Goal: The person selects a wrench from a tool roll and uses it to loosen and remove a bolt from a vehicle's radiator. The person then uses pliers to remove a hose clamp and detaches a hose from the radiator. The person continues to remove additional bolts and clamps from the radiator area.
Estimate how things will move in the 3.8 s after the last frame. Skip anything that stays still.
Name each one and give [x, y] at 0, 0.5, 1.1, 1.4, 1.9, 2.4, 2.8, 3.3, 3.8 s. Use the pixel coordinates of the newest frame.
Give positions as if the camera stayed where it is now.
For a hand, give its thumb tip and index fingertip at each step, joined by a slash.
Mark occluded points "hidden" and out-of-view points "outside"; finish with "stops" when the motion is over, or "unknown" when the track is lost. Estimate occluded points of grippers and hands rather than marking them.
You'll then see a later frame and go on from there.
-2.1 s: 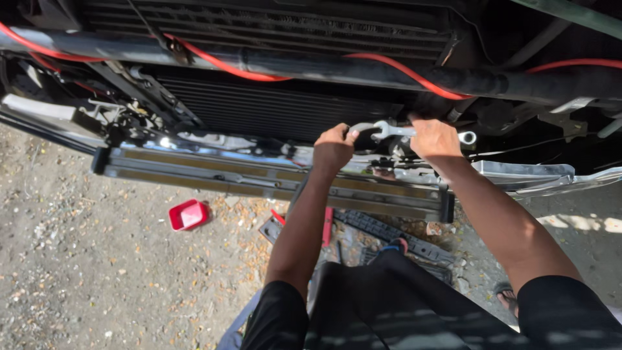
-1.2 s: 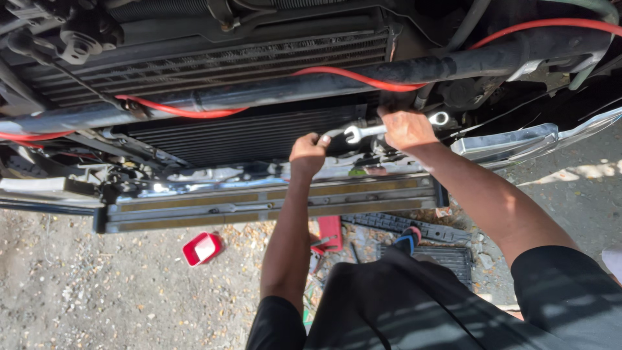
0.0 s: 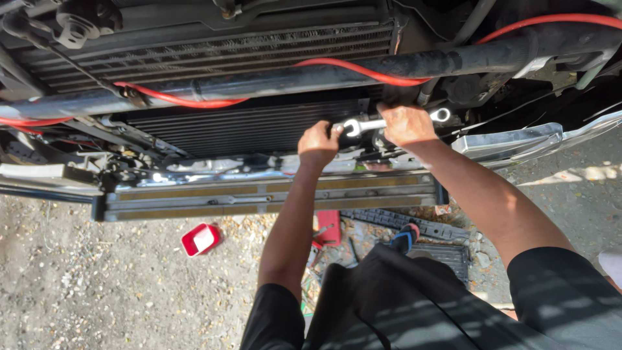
black rubber hose with metal fittings: [333, 132] [335, 128] [339, 123] [338, 120] [339, 123] stops

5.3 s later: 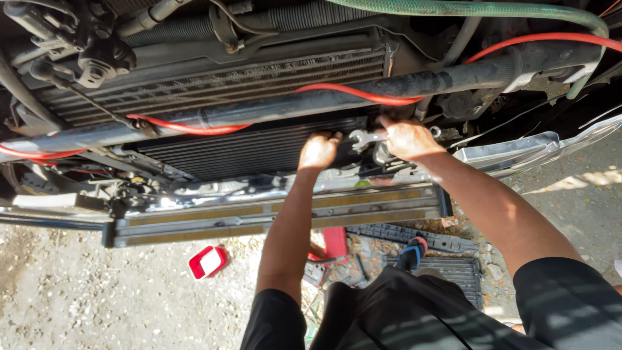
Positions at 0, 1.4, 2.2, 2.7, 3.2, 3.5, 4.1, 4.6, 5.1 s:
large silver combination wrench: [394, 135] hidden hidden [408, 119] [398, 139] [401, 209] [320, 222] [263, 215] [261, 221]
black rubber hose with metal fittings: [337, 141] outside outside outside outside stops
left hand: [339, 134]/[334, 140] [169, 291]/[173, 277] outside outside [308, 227]/[303, 217] [337, 210]/[333, 202] [315, 281]/[310, 275] [292, 329]/[285, 323] [296, 306]/[291, 297]

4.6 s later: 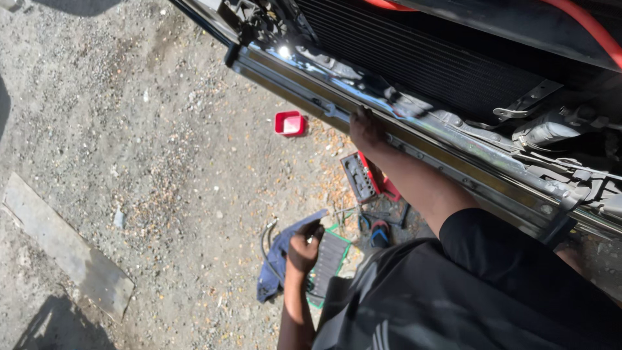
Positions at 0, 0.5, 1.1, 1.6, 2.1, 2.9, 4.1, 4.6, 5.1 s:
black finned condenser radiator: [418, 60] [418, 60] [385, 50] [377, 53] [376, 57] [380, 66] [408, 50] [438, 82] [441, 87]
left hand: [321, 230]/[318, 221] [334, 216]/[335, 207] [496, 109]/[513, 72] [519, 99]/[532, 66] [514, 101]/[515, 85] [484, 128]/[479, 118] [537, 125]/[542, 122] [534, 100]/[542, 93] [537, 92]/[544, 85]
right hand: [351, 121]/[351, 116] [401, 152]/[408, 148] [502, 133]/[530, 123] [482, 115]/[515, 101] [482, 123]/[496, 115] [485, 123]/[504, 112] [561, 128]/[577, 110] [581, 97]/[590, 104] unknown

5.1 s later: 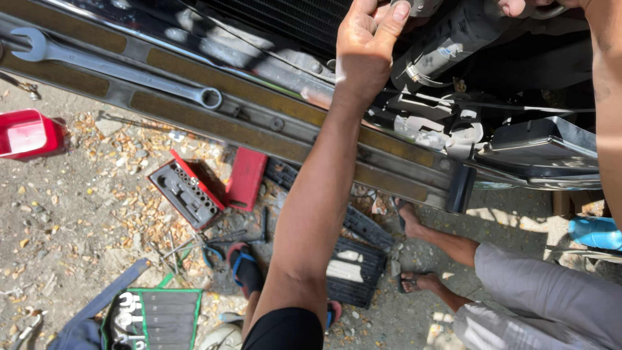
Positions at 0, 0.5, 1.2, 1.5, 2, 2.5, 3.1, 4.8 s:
black finned condenser radiator: [277, 17] [284, 24] outside outside outside outside outside hidden
left hand: [402, 7]/outside [399, 7]/[405, 10] [410, 8]/[425, 12] [391, 10]/[416, 20] [363, 37]/[402, 34] [358, 41]/[395, 39] [409, 43]/[412, 58] [386, 116]/[397, 112]

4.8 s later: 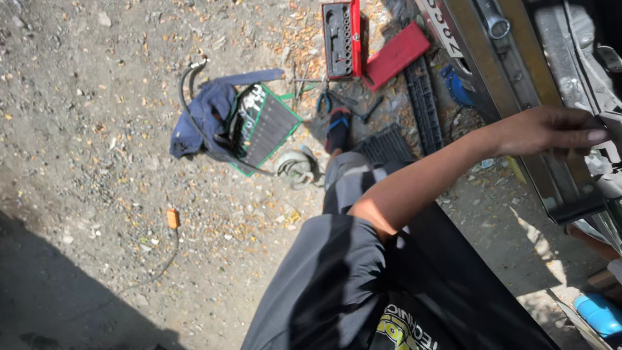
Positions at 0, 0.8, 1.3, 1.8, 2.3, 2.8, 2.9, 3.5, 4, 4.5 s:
blue-handled long-nose pliers: [325, 98] [318, 99] [334, 122] [434, 143] [525, 129] [484, 79] [494, 68] [574, 62] [564, 78] [562, 92]
left hand: [591, 135]/[598, 134] [324, 100]/[308, 94] [338, 138]/[337, 128] [426, 179]/[440, 158] [512, 160]/[530, 145] [494, 117]/[505, 102] [478, 115]/[495, 94] [528, 70]/[560, 57] [518, 86]/[547, 77] [517, 102]/[547, 93]

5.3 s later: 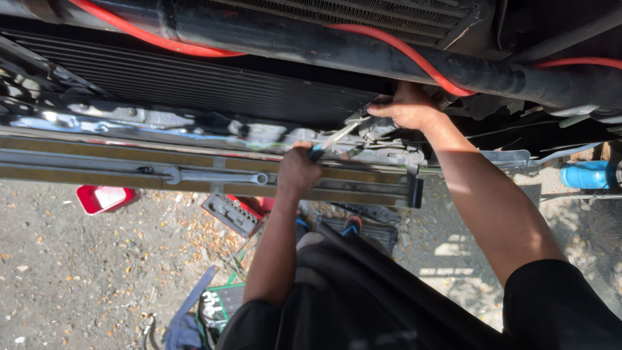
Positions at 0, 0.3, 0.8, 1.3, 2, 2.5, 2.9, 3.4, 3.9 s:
blue-handled long-nose pliers: [328, 144] [324, 137] [312, 171] [362, 210] [319, 233] [314, 217] [294, 191] [292, 172] [292, 172]
black finned condenser radiator: [199, 85] [202, 85] [205, 87] [206, 83] [161, 86] [162, 88] [156, 79] [168, 73] [171, 73]
left hand: [313, 160]/[313, 148] [303, 148]/[306, 135] [303, 188]/[304, 170] [358, 233]/[358, 199] [322, 107]/[318, 76] [327, 115]/[345, 76] [345, 114]/[344, 79] [341, 112]/[335, 85] [342, 114]/[333, 89]
right hand: [370, 112]/[387, 73] [370, 111]/[386, 79] [365, 112]/[380, 91] [354, 211]/[346, 206] [317, 257]/[332, 239] [310, 235]/[308, 222] [285, 213]/[286, 201] [281, 192]/[281, 185] [280, 192]/[279, 186]

